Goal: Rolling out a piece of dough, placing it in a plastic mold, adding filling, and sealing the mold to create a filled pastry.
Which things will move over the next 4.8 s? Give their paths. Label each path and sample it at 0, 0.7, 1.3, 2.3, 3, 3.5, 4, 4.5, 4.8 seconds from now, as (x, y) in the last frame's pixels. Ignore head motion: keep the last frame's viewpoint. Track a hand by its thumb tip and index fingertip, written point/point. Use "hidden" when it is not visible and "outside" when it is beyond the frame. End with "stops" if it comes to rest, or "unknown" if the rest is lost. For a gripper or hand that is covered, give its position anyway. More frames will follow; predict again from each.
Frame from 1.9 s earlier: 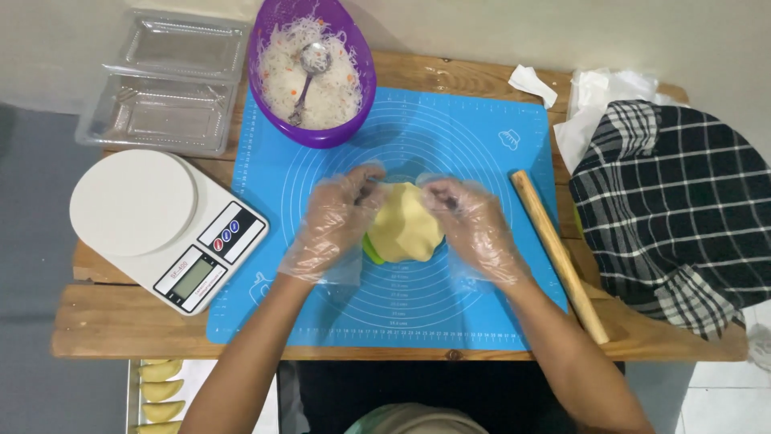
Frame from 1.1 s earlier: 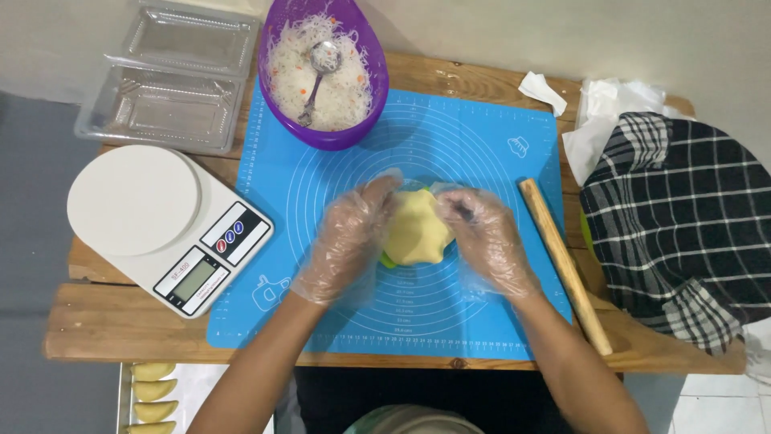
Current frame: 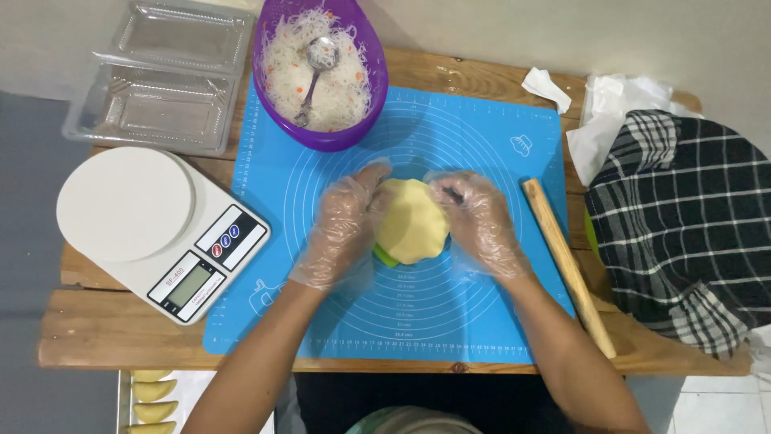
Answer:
flat round dough sheet: (410, 222) (408, 223) (408, 224) (416, 225) (410, 225) (408, 225) (401, 232) stops
green plastic pastry mold: (394, 241) (394, 241) (394, 241) (413, 227) (407, 227) (410, 223) (398, 231) (384, 233) (385, 236)
left hand: (390, 190)/(393, 168) (386, 193)/(384, 163) (378, 198)/(367, 176) (426, 252)/(410, 187) (425, 259)/(410, 177) (411, 269)/(400, 172) (397, 277)/(400, 182) (392, 235)/(406, 186) (383, 202)/(395, 178)
right hand: (427, 193)/(427, 186) (423, 188)/(429, 180) (427, 194)/(435, 181) (423, 203)/(438, 173) (431, 281)/(437, 211) (454, 255)/(451, 193) (422, 240)/(416, 178) (412, 248)/(398, 191) (413, 248)/(403, 191)

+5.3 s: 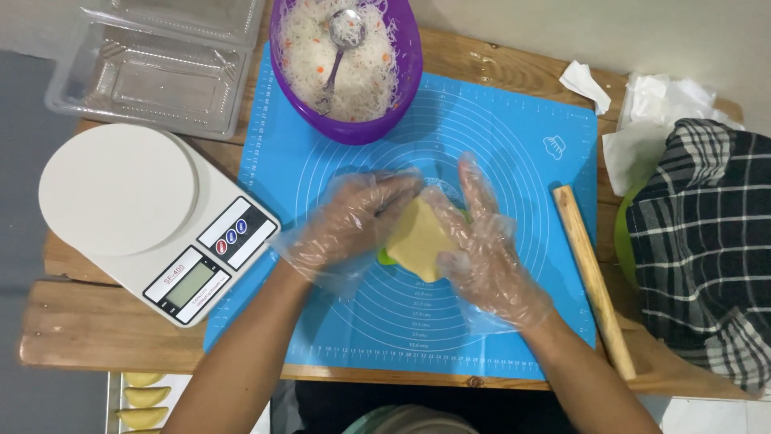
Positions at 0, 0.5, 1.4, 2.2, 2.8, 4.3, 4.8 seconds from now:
flat round dough sheet: (418, 239) (420, 239) (415, 243) (407, 241) (425, 243) (434, 248) (430, 256)
green plastic pastry mold: (406, 245) (407, 243) (406, 244) (405, 242) (427, 242) (438, 246) (434, 256)
left hand: (410, 202)/(429, 184) (408, 198)/(431, 183) (406, 181)/(431, 174) (400, 168)/(430, 186) (415, 223)/(428, 168) (428, 217)/(447, 200) (416, 233)/(445, 209)
right hand: (432, 254)/(417, 198) (443, 246)/(424, 204) (421, 259)/(411, 197) (390, 305)/(378, 236) (405, 338)/(394, 271) (451, 305)/(465, 243) (459, 292)/(462, 234)

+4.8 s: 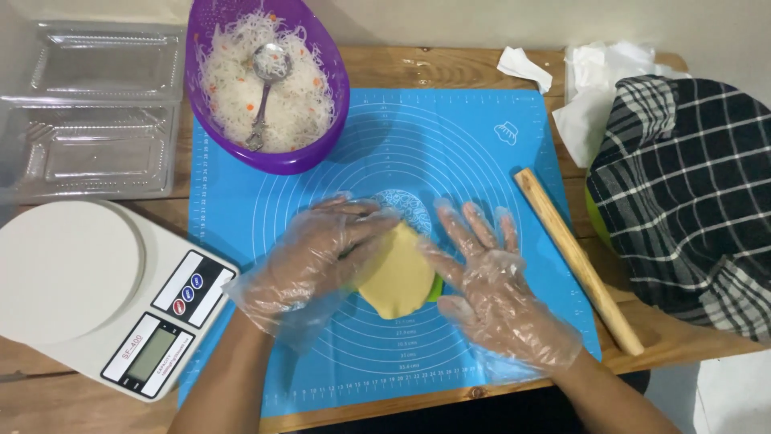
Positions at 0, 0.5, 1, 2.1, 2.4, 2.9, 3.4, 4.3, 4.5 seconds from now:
purple bowl of noodle filling: (267, 82) (267, 82) (267, 82) (267, 80) (297, 73) (394, 171) (388, 161) (361, 129) (356, 126)
metal spoon: (265, 90) (265, 90) (265, 90) (265, 90) (265, 90) (265, 90) (265, 90) (350, 176) (344, 179)
left hand: (378, 251)/(398, 220) (375, 253)/(398, 223) (386, 245)/(406, 223) (329, 205)/(320, 237) (260, 212)/(255, 212) (213, 192)/(319, 147) (319, 231)/(324, 155) (316, 221)/(292, 135) (317, 214)/(287, 134)
right hand: (431, 304)/(419, 242) (423, 287)/(414, 224) (441, 281)/(416, 230) (311, 94)/(318, 131) (362, 94)/(370, 131) (465, 95)/(474, 121) (409, 70)/outside (391, 162)/(396, 179) (376, 169)/(387, 193)

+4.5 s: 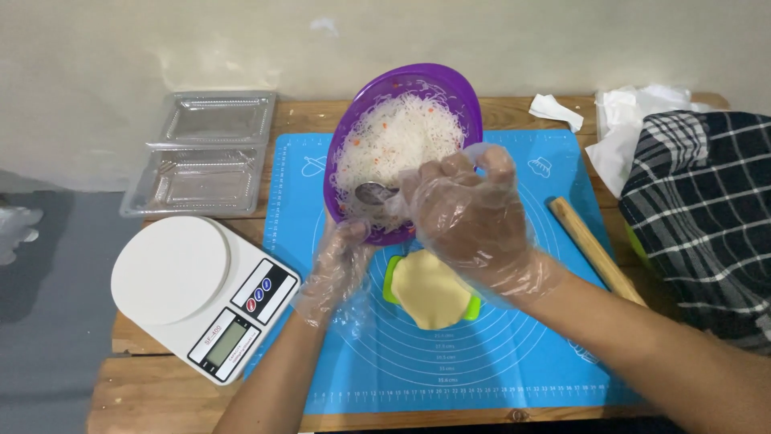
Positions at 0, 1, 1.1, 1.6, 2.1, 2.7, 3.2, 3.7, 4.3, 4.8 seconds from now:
purple bowl of noodle filling: (402, 152) (400, 144) (401, 144) (395, 143) (374, 134) (369, 141) (369, 143) (392, 140) (389, 149) (393, 141)
metal spoon: (392, 194) (382, 197) (382, 195) (396, 172) (452, 201) (461, 267) (466, 255) (377, 172) (372, 184) (363, 180)
left hand: (368, 221)/(347, 162) (387, 224)/(325, 166) (391, 224)/(326, 162) (386, 218)/(326, 164) (365, 211)/(318, 162) (361, 212)/(312, 168) (363, 215)/(312, 168) (373, 231)/(332, 176) (378, 225)/(322, 154) (376, 225)/(327, 165)
right hand: (417, 181)/(426, 203) (400, 206)/(412, 198) (397, 204)/(410, 196) (429, 169)/(431, 180) (553, 186)/(532, 171) (537, 275)/(498, 256) (528, 264)/(508, 242) (497, 192)/(503, 175) (409, 174)/(443, 186) (398, 167)/(417, 193)

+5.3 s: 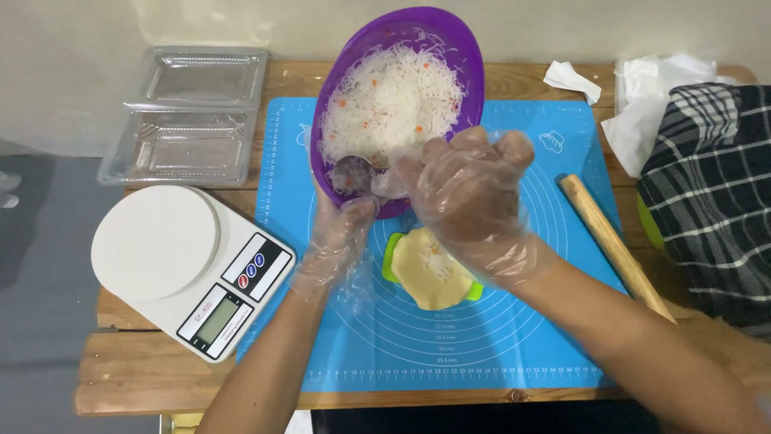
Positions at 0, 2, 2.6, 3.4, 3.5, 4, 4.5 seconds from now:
purple bowl of noodle filling: (396, 111) (341, 118) (345, 108) (345, 100) (342, 99) (363, 90) (361, 77)
metal spoon: (367, 175) (472, 245) (357, 114) (319, 75) stops
left hand: (380, 200)/(329, 137) (339, 180)/(298, 134) (338, 175)/(310, 125) (346, 159)/(290, 136) (351, 151)/(286, 145) (311, 122)/(297, 110) (266, 34)/(256, 37)
right hand: (468, 193)/(497, 165) (515, 252)/(507, 234) (408, 125)/(397, 102) (493, 198)/(499, 155) (492, 202)/(497, 160) (507, 213)/(507, 174) (500, 211)/(501, 184)

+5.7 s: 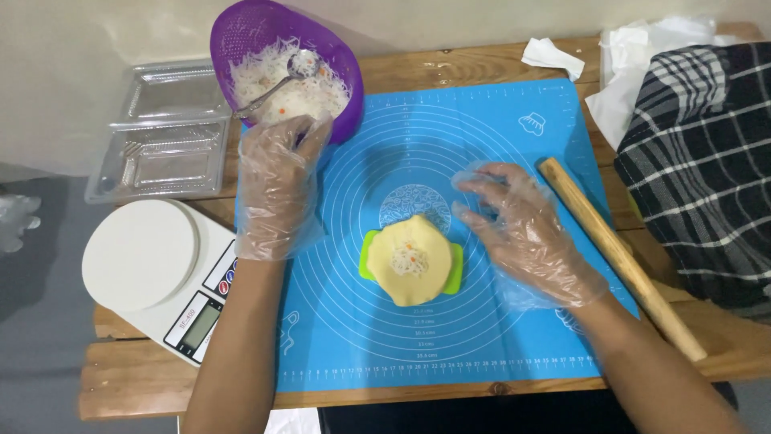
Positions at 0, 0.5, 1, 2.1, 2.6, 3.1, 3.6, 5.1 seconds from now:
left hand: (329, 125)/(321, 124) (318, 136)/(323, 126) (389, 245)/(391, 249) (372, 252)/(388, 237) (370, 243)/(382, 234) (387, 234)/(383, 217) (375, 250)/(395, 237) (385, 278)/(393, 211)
right hand: (453, 215)/(448, 186) (459, 217)/(453, 190) (439, 252)/(421, 220) (432, 262)/(402, 239) (436, 245)/(403, 240) (434, 247)/(411, 242) (421, 258)/(395, 227) (512, 243)/(474, 223)

